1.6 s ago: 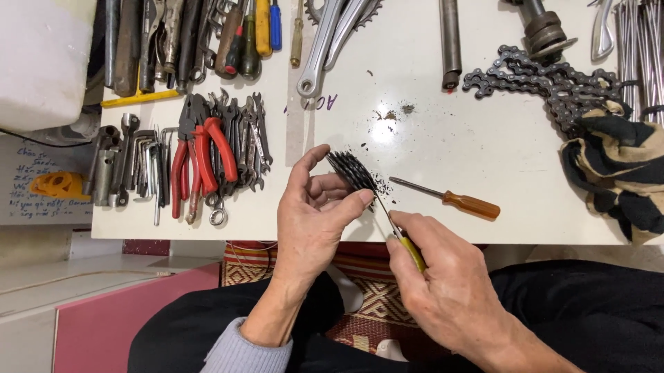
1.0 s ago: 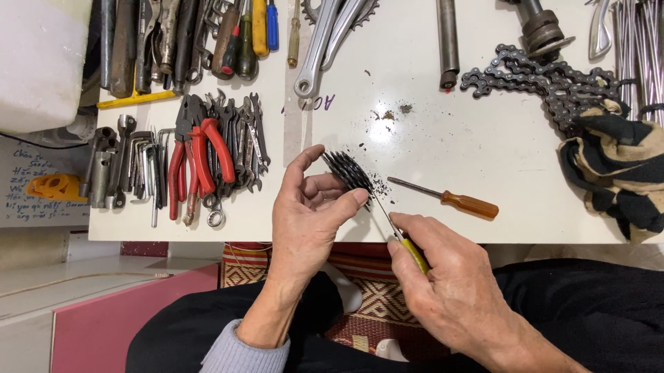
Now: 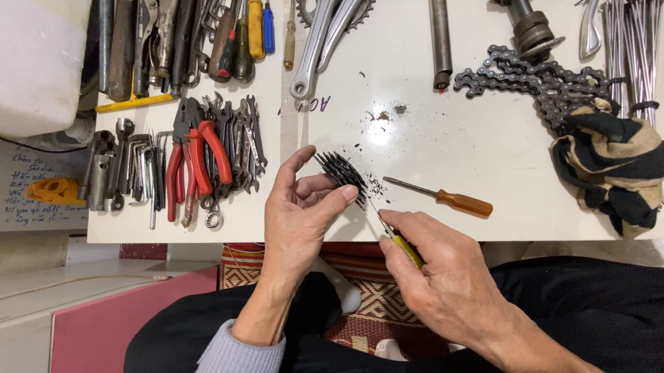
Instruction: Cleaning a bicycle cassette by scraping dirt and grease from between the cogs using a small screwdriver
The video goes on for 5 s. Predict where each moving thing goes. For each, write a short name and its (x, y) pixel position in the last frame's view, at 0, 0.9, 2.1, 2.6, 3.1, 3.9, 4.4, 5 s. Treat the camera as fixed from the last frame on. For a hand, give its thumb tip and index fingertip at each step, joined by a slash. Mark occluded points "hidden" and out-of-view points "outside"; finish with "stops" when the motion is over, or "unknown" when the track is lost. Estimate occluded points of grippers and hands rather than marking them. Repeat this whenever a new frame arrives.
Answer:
black bicycle cassette: (342, 174) (330, 164) (336, 177) (338, 176) (341, 176) stops
yellow-handled utility knife: (402, 243) (409, 226) (404, 235) (400, 238) (392, 238) (395, 237) (392, 229) (398, 238)
left hand: (349, 196)/(312, 148) (352, 198)/(316, 150) (330, 193)/(307, 148) (336, 191)/(308, 149) (348, 199)/(313, 152) (350, 198)/(313, 152) (359, 203)/(322, 152) (358, 203)/(321, 152)
right hand: (390, 246)/(380, 219) (400, 235)/(390, 197) (394, 242)/(378, 211) (390, 237)/(380, 209) (384, 239)/(378, 212) (385, 238)/(376, 205) (381, 229)/(374, 197) (387, 237)/(376, 204)

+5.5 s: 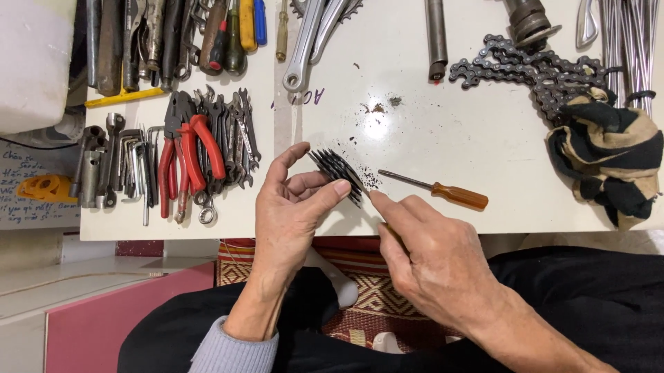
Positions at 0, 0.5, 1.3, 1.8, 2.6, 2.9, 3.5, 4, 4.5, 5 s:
left hand: (341, 190)/(307, 144) (328, 177)/(306, 145) (325, 177)/(305, 144) (322, 176)/(301, 144) (323, 176)/(301, 145) (324, 174)/(304, 145) (325, 175)/(301, 145) (325, 176)/(302, 145) (323, 171)/(299, 143) (324, 170)/(301, 143)

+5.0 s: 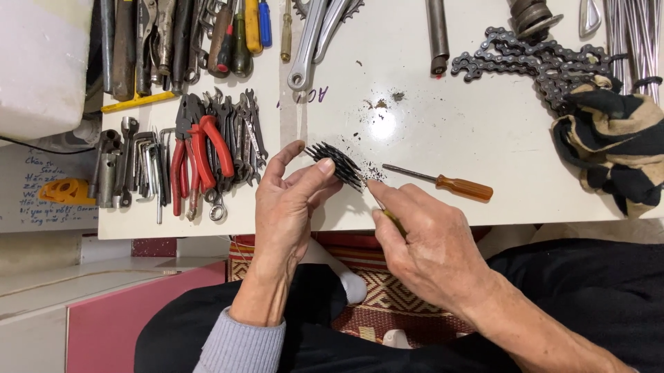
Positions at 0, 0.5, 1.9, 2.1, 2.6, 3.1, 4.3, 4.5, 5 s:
yellow-handled utility knife: (390, 217) (389, 216) (398, 225) (391, 221) (395, 221) (419, 237) (391, 223) (391, 214) (407, 226)
left hand: (325, 168)/(303, 142) (338, 179)/(308, 144) (329, 177)/(306, 144) (329, 174)/(306, 141) (329, 173)/(307, 141) (323, 172)/(303, 140) stops

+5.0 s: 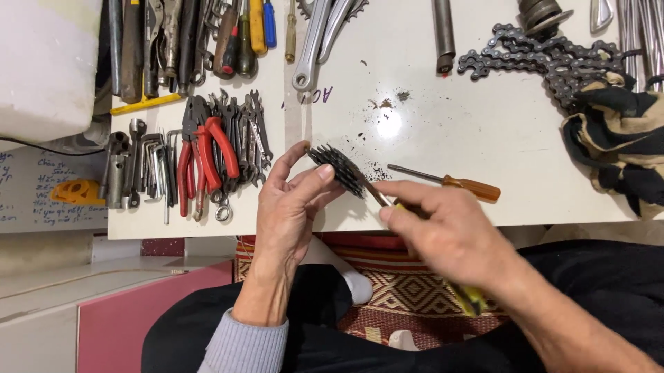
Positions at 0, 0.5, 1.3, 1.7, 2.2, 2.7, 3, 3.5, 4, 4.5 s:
left hand: (324, 172)/(307, 142) (321, 171)/(305, 142) (336, 178)/(312, 143) (334, 177)/(311, 144) (322, 172)/(312, 145) (313, 166)/(310, 146) (313, 164)/(312, 145) (320, 167)/(312, 145) (321, 168)/(314, 144) (314, 171)/(312, 140)
right hand: (388, 218)/(371, 188) (392, 221)/(375, 191) (396, 218)/(381, 188) (394, 224)/(379, 192) (398, 229)/(382, 196) (393, 223)/(379, 190) (393, 220)/(375, 189) (390, 218)/(377, 187) (399, 222)/(383, 191) (396, 224)/(375, 200)

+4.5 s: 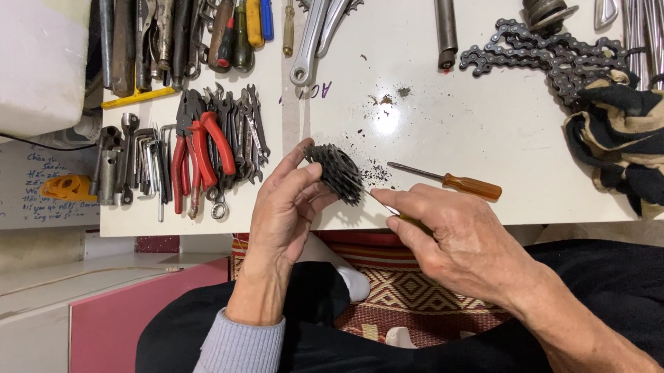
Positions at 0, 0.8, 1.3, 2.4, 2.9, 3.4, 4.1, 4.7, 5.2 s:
black bicycle cassette: (336, 172) (341, 177) (344, 176) (344, 174) (343, 173) (345, 174) (344, 174) (343, 140) (338, 146)
yellow-handled utility knife: (411, 221) (408, 221) (404, 224) (390, 219) (400, 238) (394, 236) (390, 225) (421, 193) (421, 193)
left hand: (314, 170)/(312, 138) (325, 184)/(316, 140) (338, 194)/(317, 141) (332, 183)/(314, 145) (341, 188)/(310, 142) (347, 193)/(318, 143) (349, 197)/(320, 143) (355, 186)/(348, 149) (359, 183)/(314, 124)
right hand: (397, 226)/(376, 200) (396, 227)/(375, 201) (392, 227)/(373, 199) (393, 225)/(371, 193) (385, 236)/(376, 203) (383, 230)/(375, 197) (388, 227)/(376, 194) (404, 201)/(395, 163) (405, 201)/(394, 164)

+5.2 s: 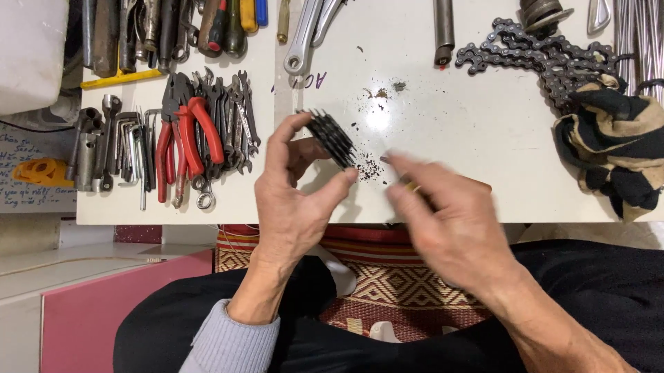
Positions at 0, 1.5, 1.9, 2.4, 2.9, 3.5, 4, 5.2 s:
black bicycle cassette: (331, 138) (331, 159) (331, 160) (329, 160) (329, 160) (335, 165) stops
yellow-handled utility knife: (413, 188) (400, 215) (394, 217) (397, 222) (390, 220) (384, 217) (385, 223) (395, 212)
left hand: (351, 176)/(307, 113) (317, 164)/(299, 131) (319, 164)/(301, 133) (333, 179)/(300, 132) (337, 184)/(302, 133) (327, 173)/(308, 136) (339, 180)/(310, 135) (342, 188)/(311, 133)
right hand: (397, 195)/(387, 158) (389, 216)/(371, 187) (387, 217)/(369, 187) (387, 223)/(370, 194) (381, 223)/(366, 190) (379, 222)/(362, 189) (378, 227)/(367, 194) (390, 216)/(366, 193)

